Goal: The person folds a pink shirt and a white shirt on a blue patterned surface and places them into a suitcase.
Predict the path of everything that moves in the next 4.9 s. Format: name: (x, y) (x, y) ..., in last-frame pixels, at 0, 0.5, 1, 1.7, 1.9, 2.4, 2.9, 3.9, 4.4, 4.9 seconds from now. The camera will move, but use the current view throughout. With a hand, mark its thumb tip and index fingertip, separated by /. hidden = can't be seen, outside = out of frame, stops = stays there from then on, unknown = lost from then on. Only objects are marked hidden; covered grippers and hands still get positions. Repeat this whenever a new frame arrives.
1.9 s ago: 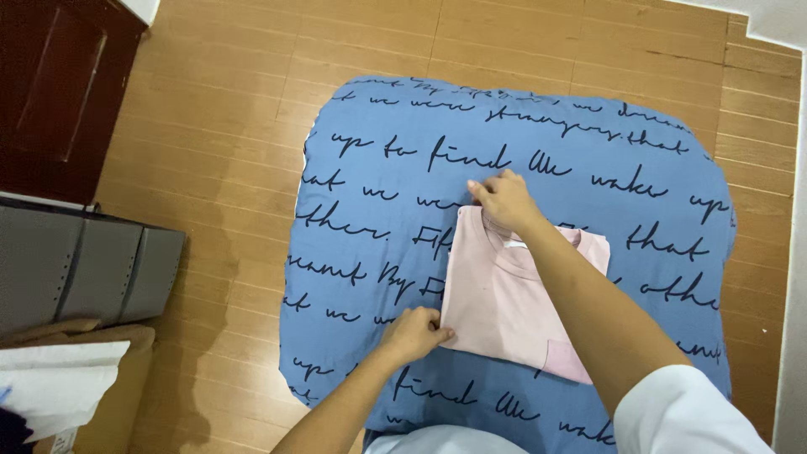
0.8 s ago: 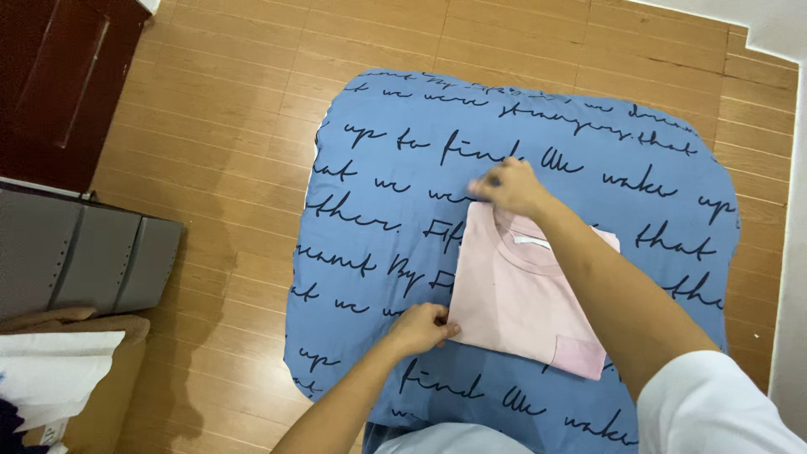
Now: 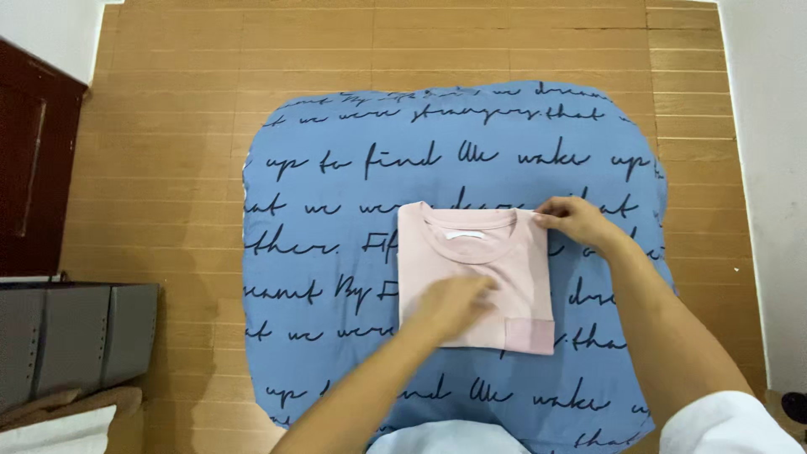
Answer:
pink T-shirt with chest pocket: (474, 275) (455, 276) (458, 278) (451, 272) (444, 268) (423, 262) (524, 318) outside outside outside
left hand: (490, 308)/(492, 289) (530, 326)/(543, 317) (435, 229)/(431, 214) (407, 277)/(395, 276) (392, 278)/(391, 279) (393, 257)/(384, 250) (536, 313)/(535, 293) outside outside outside
right hand: (538, 218)/(539, 216) (531, 213)/(536, 215) (537, 208)/(539, 207) (518, 278)/(521, 284) (517, 292)/(511, 301) (477, 268)/(506, 263) (658, 426)/(651, 399) outside outside outside

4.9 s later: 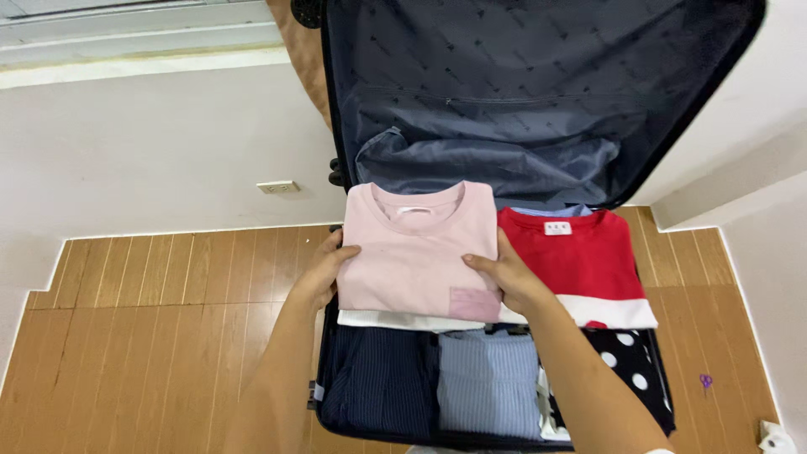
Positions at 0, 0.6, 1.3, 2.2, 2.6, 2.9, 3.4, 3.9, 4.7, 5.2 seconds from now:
pink T-shirt with chest pocket: (420, 252) (415, 263) (416, 244) (340, 229) stops
left hand: (358, 252)/(355, 234) (361, 298)/(342, 267) (408, 240)/(401, 205) outside outside outside unknown
right hand: (464, 261)/(478, 228) (463, 289)/(482, 241) (429, 307)/(425, 270) outside outside outside outside unknown

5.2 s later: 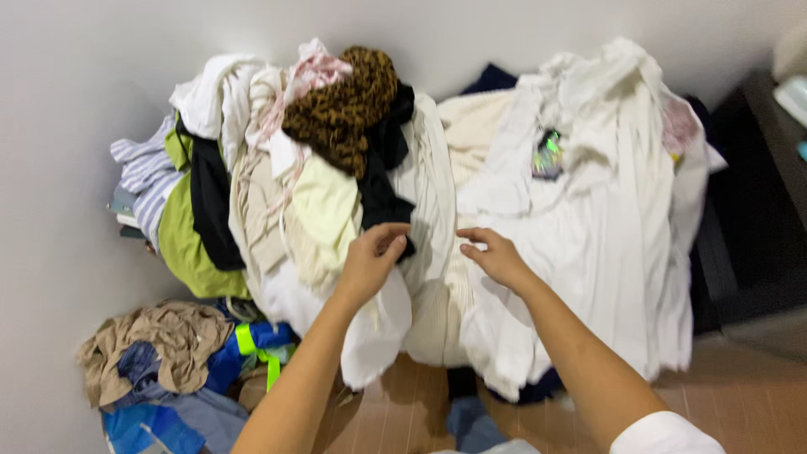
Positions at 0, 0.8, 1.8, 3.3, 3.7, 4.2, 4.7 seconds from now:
plain off-white shirt: (429, 221) (429, 221) (681, 286) outside outside outside hidden
left hand: (403, 242)/(406, 229) (388, 208)/(389, 203) (597, 285)/(581, 238) outside unknown
right hand: (460, 247)/(458, 233) (393, 187)/(390, 182) outside outside unknown

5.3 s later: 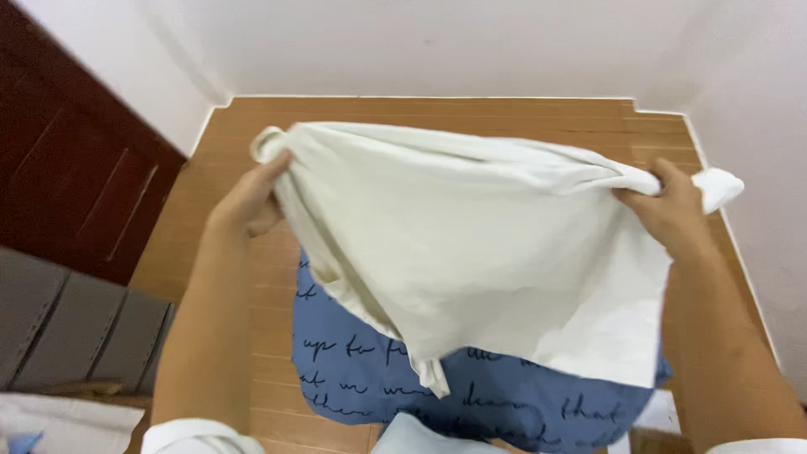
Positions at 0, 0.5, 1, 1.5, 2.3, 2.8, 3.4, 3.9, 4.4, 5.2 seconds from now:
plain off-white shirt: (485, 246) (487, 294) (478, 255) (489, 264) (462, 234) (432, 181) (459, 271) (453, 276) (449, 266) (449, 297)
left hand: (287, 153)/(293, 161) (344, 234)/(353, 237) (341, 153)/(339, 150) (383, 290)/(353, 287) (313, 253)/(321, 261) (231, 200)/(239, 204) (314, 355)/(307, 360) (303, 367)/(298, 368) (291, 370)/(276, 366) (305, 228)/(293, 230)
right hand: (612, 196)/(629, 184) (605, 248)/(608, 247) (588, 191)/(604, 144) (584, 281)/(623, 271) (579, 252)/(583, 259) (617, 196)/(614, 191) (606, 348)/(626, 360) (613, 384)/(635, 390) (630, 401)/(661, 408) (583, 221)/(594, 234)

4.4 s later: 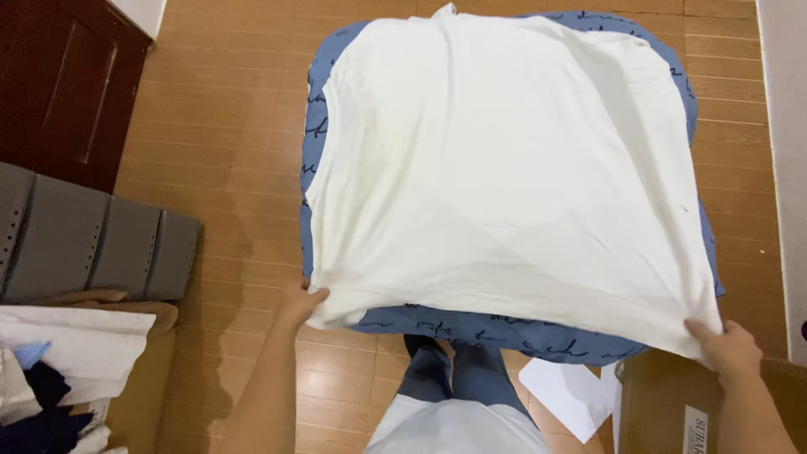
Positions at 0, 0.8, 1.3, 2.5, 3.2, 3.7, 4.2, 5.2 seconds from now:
plain off-white shirt: (504, 177) (506, 212) (516, 179) (510, 172) (508, 171) (504, 178) (513, 163) (510, 171)
left hand: (330, 285)/(311, 280) (332, 128)/(316, 130) (337, 75)/(324, 73) (334, 98)/(316, 102) (327, 102)/(306, 87) (366, 74)/(353, 49) (415, 90)/(409, 67) (417, 90)/(410, 68)
right hand: (685, 319)/(712, 325) (679, 127)/(680, 143) (689, 80)/(674, 98) (639, 100)/(656, 78) (571, 164)/(575, 136) (677, 114)/(719, 101) (693, 42)/(693, 69) (628, 59)/(632, 60)

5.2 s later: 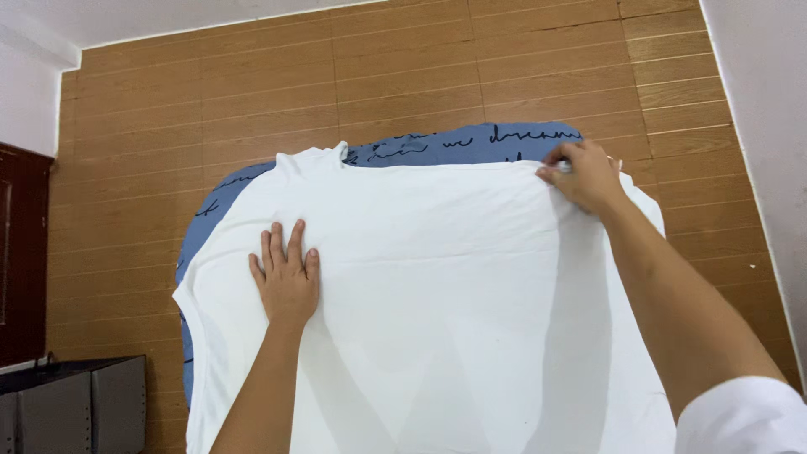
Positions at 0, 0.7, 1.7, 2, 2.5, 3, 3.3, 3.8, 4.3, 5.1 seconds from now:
plain off-white shirt: (435, 328) (430, 341) (443, 318) (434, 296) (431, 303) (435, 306) (430, 323) (432, 347) (430, 315) (416, 289)
left hand: (312, 250)/(300, 222) (306, 333)/(294, 299) outside outside outside outside outside outside/(191, 437) (178, 346)/(178, 324) (365, 402)/(356, 380)
right hand: (545, 168)/(550, 164) (519, 277)/(522, 237) (549, 441)/(574, 399) (615, 425)/(636, 422) (646, 450)/(627, 437) outside/(643, 443) outside/(674, 448) (723, 407)/(719, 395) (694, 338)/(686, 339) (627, 396)/(661, 404)

